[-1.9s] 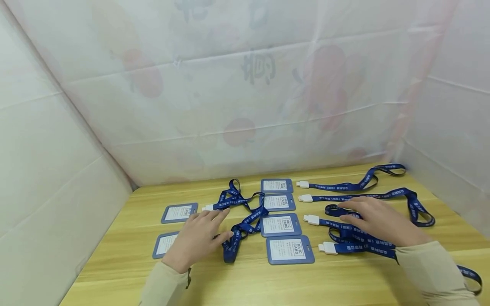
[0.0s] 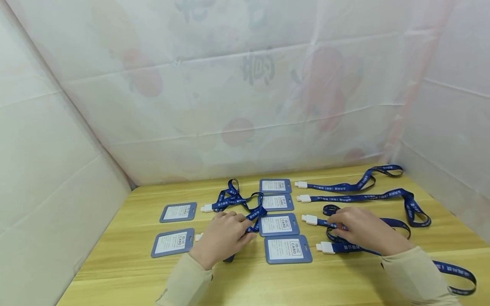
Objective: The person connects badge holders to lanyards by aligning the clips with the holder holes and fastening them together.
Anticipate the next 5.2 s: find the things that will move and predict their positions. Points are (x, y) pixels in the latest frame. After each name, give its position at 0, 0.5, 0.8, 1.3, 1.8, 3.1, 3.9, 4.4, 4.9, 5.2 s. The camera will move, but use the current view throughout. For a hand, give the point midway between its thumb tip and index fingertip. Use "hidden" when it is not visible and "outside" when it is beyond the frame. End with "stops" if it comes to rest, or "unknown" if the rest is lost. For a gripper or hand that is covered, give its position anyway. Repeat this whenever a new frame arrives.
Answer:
blue lanyard with white clip: (375, 252) (375, 252) (375, 252) (375, 252) (375, 252) (406, 257) (401, 256) stops
left hand: (256, 234) (260, 235) (261, 237) (269, 239) (275, 238) (283, 255) (282, 260) stops
right hand: (334, 234) (332, 238) (331, 238) (331, 241) (329, 243) (329, 252) (325, 253) (324, 252) stops

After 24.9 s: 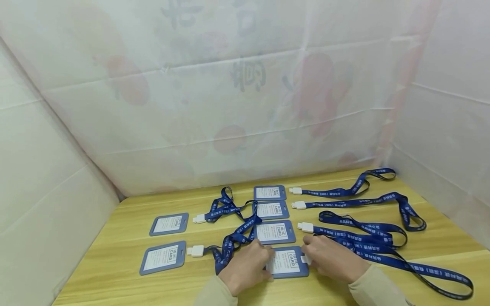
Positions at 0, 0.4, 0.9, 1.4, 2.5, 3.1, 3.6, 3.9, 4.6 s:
blue lanyard with white clip: (395, 263) (395, 263) (394, 261) (411, 266) stops
left hand: (278, 275) (278, 274) (280, 272) (281, 263) (280, 249) (279, 242) (280, 238) (280, 236) (280, 233)
right hand: (309, 263) (310, 264) (310, 265) (311, 257) (311, 236) (311, 228) (305, 233) (306, 231) (308, 227)

